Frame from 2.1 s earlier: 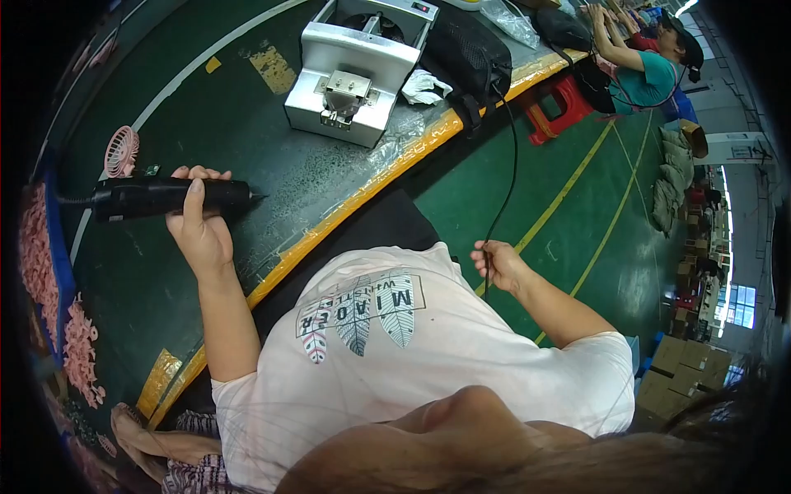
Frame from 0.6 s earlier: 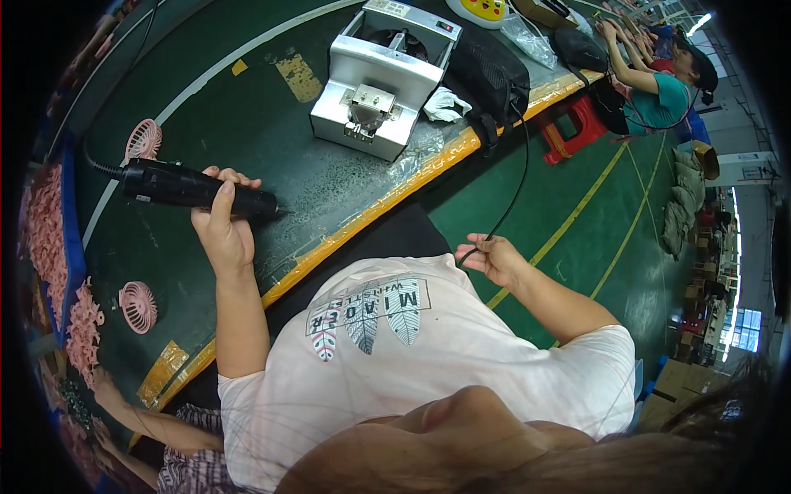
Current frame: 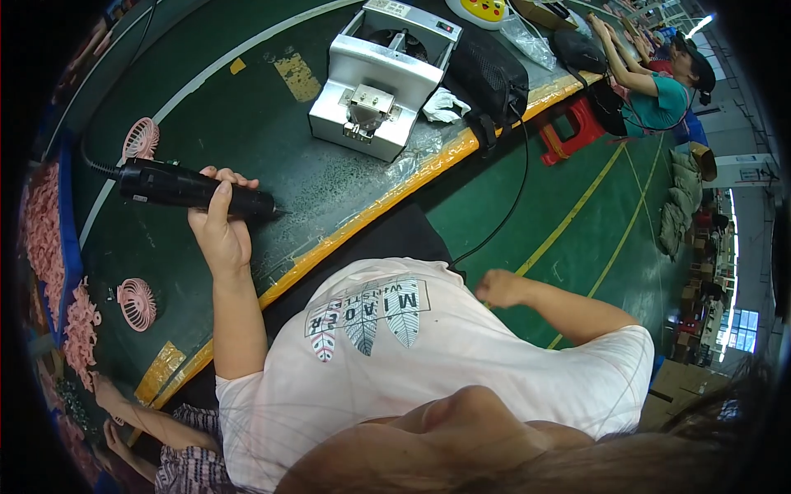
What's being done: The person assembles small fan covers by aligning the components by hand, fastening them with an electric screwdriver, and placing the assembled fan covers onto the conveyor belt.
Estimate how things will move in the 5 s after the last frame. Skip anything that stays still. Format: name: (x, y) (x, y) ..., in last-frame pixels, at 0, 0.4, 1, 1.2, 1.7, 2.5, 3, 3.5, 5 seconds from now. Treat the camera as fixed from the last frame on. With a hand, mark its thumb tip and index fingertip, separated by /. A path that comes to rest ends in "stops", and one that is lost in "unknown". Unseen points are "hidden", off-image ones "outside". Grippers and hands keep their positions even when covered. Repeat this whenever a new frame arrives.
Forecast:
black electric screwdriver: (198, 190) (197, 193) (196, 196) (203, 185) (203, 177) (201, 159) (201, 178) (213, 215) (267, 144)
thin black cable: (519, 195) (519, 195) (519, 195) (519, 195) (519, 195) (518, 204) (534, 174) (534, 174) hidden
right hand: (473, 292)/(481, 296) (485, 325)/(491, 333) (475, 325)/(480, 333) (474, 317)/(478, 326) (464, 293)/(461, 302) (458, 279)/(460, 288) (472, 262)/(486, 262) (241, 240)/(204, 168) (241, 199)/(226, 144)

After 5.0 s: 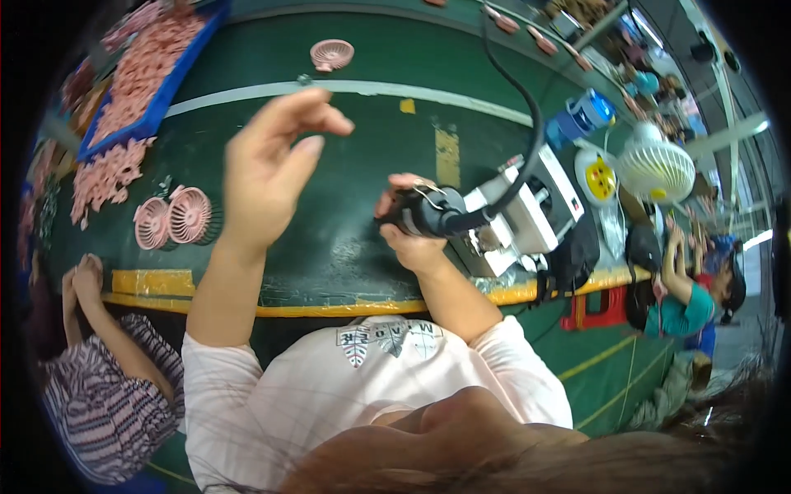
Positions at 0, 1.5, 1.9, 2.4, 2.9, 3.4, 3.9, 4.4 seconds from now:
black electric screwdriver: (423, 211) (426, 209) (517, 231) (560, 246) (501, 269) (485, 267) (560, 249) (503, 256)
pink fan cover: (190, 215) (185, 211) (314, 222) (415, 257) (414, 259) (412, 260) (405, 261) (418, 274)
left hand: (317, 144)/(326, 94) (223, 233)/(202, 206) (330, 255)/(331, 240) (408, 292)/(408, 285) (413, 294)/(411, 286) (413, 295)/(411, 287) (398, 295)/(406, 287) (407, 308)/(418, 295)
right hand: (372, 232)/(392, 183) (402, 228)/(409, 172) (502, 240)/(502, 198) (556, 255)/(561, 211) (490, 292)/(487, 234) (462, 292)/(465, 244) (563, 263)/(560, 209) (505, 282)/(492, 221)

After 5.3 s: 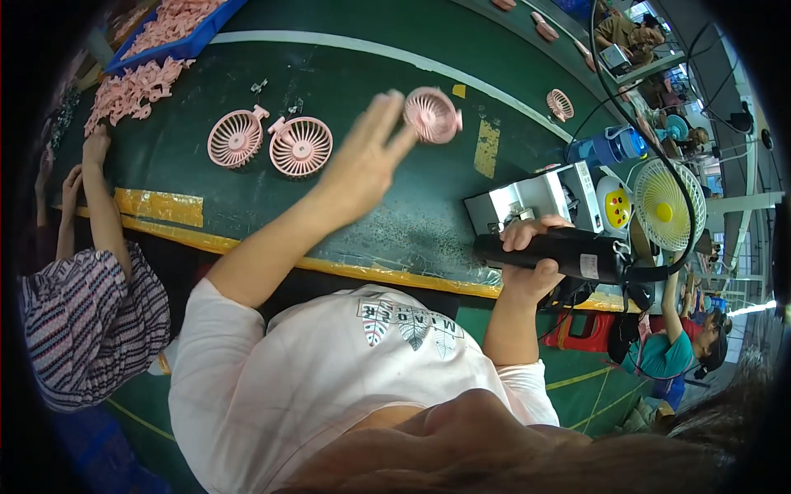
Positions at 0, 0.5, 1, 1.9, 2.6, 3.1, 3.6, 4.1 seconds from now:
black electric screwdriver: (554, 253) (586, 257) (533, 254) (597, 261) (520, 236) (504, 224) (560, 267) (592, 245)
pink fan cover: (430, 114) (530, 84) stops
pink fan cover: (300, 146) (396, 195) (435, 232) (434, 233) (440, 248) (440, 247) (349, 49) (349, 49)
pink fan cover: (235, 138) (235, 138) (235, 138) (235, 138) (235, 138) (235, 138) (235, 138) (391, 191)
left hand: (382, 166)/(408, 130) (386, 231)/(392, 222) (416, 266)/(417, 258) (412, 267)/(418, 260) (420, 279)/(423, 272) (416, 278)/(422, 270) (275, 112)/(267, 93) (381, 230)/(383, 219)
right hand: (555, 273)/(548, 217) (592, 275)/(594, 226) (530, 281)/(525, 223) (599, 291)/(599, 227) (507, 265)/(505, 205) (481, 250)/(483, 193) (556, 290)/(553, 233) (599, 260)/(596, 217)

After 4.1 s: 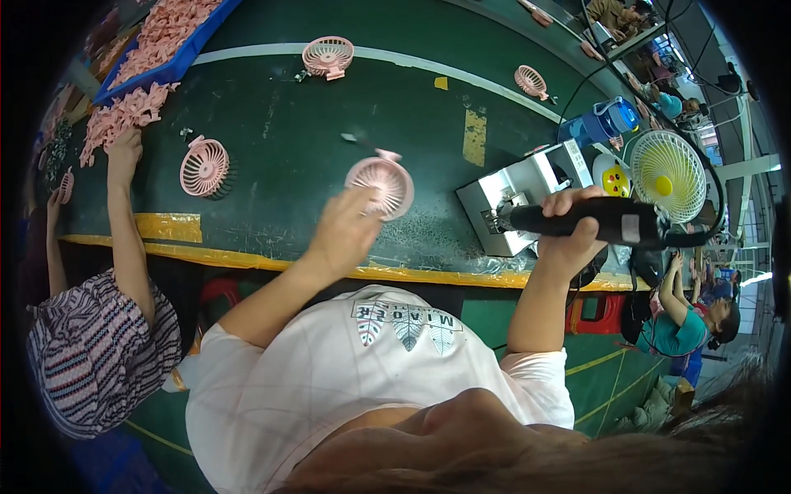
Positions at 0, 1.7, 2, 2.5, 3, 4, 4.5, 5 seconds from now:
black electric screwdriver: (586, 221) (577, 226) (514, 221) (490, 212) (508, 231) (585, 227) (514, 244) (499, 245)
pink fan cover: (379, 188) (437, 241) (436, 242) (435, 240) (366, 93) (388, 46) stops
pink fan cover: (204, 167) (204, 167) (204, 167) (204, 167) (204, 167) (413, 222) (424, 228) (424, 229)
left hand: (375, 227)/(376, 217) (409, 273)/(420, 264) (416, 273)/(422, 264) (413, 271)/(421, 263) (350, 159)/(370, 127) (411, 260)/(408, 248) (416, 268)/(416, 253) (420, 266)/(417, 253)
right hand: (594, 235)/(588, 192) (586, 237)/(573, 188) (505, 246)/(497, 187) (466, 238)/(466, 189) (500, 256)/(496, 202) (593, 246)/(582, 198) (509, 274)/(500, 212) (473, 271)/(470, 217)

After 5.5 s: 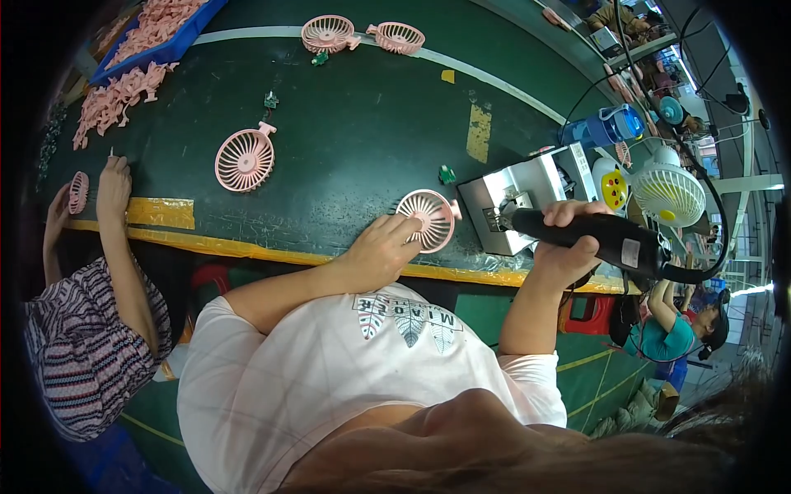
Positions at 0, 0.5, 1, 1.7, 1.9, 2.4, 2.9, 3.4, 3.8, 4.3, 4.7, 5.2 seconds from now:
black electric screwdriver: (586, 237) (527, 230) (501, 214) (546, 246) (593, 265) (566, 240) (514, 233) (588, 252) (575, 227) (507, 223) (502, 216) (513, 225)
pink fan cover: (425, 220) (434, 237) (432, 235) (508, 62) stops
pink fan cover: (245, 159) (245, 159) (245, 159) (245, 159) (247, 157) (430, 222) (431, 222) (429, 222) (437, 241) (436, 241) (433, 240) (362, 53)
left hand: (405, 256)/(413, 247) (413, 272)/(420, 262) (412, 270)/(416, 260) (309, 153)/(307, 123) (277, 181)/(267, 163) (415, 255)/(416, 244) (417, 259)/(415, 246) (409, 255)/(413, 248) (411, 272)/(417, 264) (413, 272)/(419, 262) (408, 270)/(417, 261) (348, 73)/(357, 57)
right hand: (594, 254)/(594, 207) (524, 260)/(511, 197) (483, 242)/(475, 190) (543, 266)/(537, 213) (600, 296)/(596, 232) (588, 262)/(567, 208) (494, 261)/(490, 209) (594, 276)/(585, 211) (594, 251)/(576, 200) (490, 250)/(481, 197) (492, 246)/(480, 190) (499, 238)/(497, 195)

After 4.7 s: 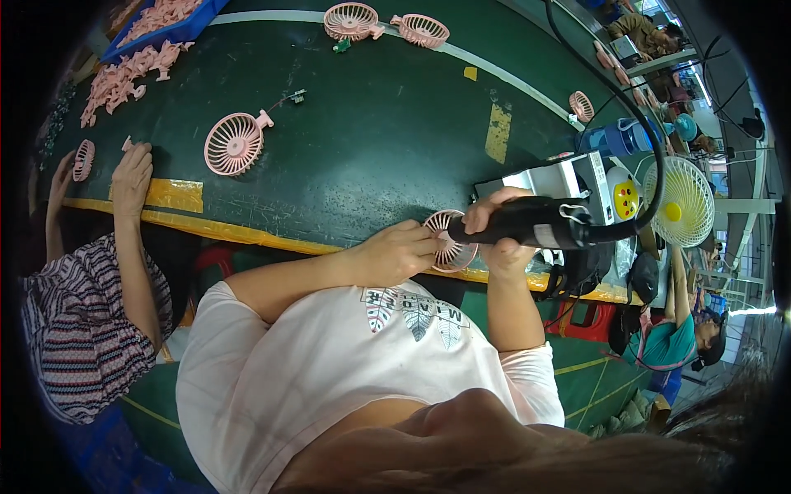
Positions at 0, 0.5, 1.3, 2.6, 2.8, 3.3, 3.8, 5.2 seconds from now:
black electric screwdriver: (522, 222) (530, 231) (598, 278) (524, 238) (539, 244) (579, 262) (594, 248) (604, 248)
pink fan cover: (450, 240) (389, 45) (443, 35) stops
pink fan cover: (234, 143) (234, 143) (236, 144) (444, 221) (446, 220) (444, 219) (444, 220) (448, 233)
left hand: (420, 267)/(429, 258) (371, 63)/(381, 48) (268, 171)/(254, 152) (428, 255)/(428, 244) (429, 252)/(433, 242) (431, 257)/(429, 247) (430, 256)/(425, 247) (429, 265)/(431, 252)
right hand: (511, 252)/(501, 194) (517, 244)/(516, 200) (596, 312)/(596, 246) (516, 263)/(509, 208) (542, 270)/(526, 209) (601, 300)/(585, 230) (611, 270)/(598, 215) (614, 271)/(606, 217)

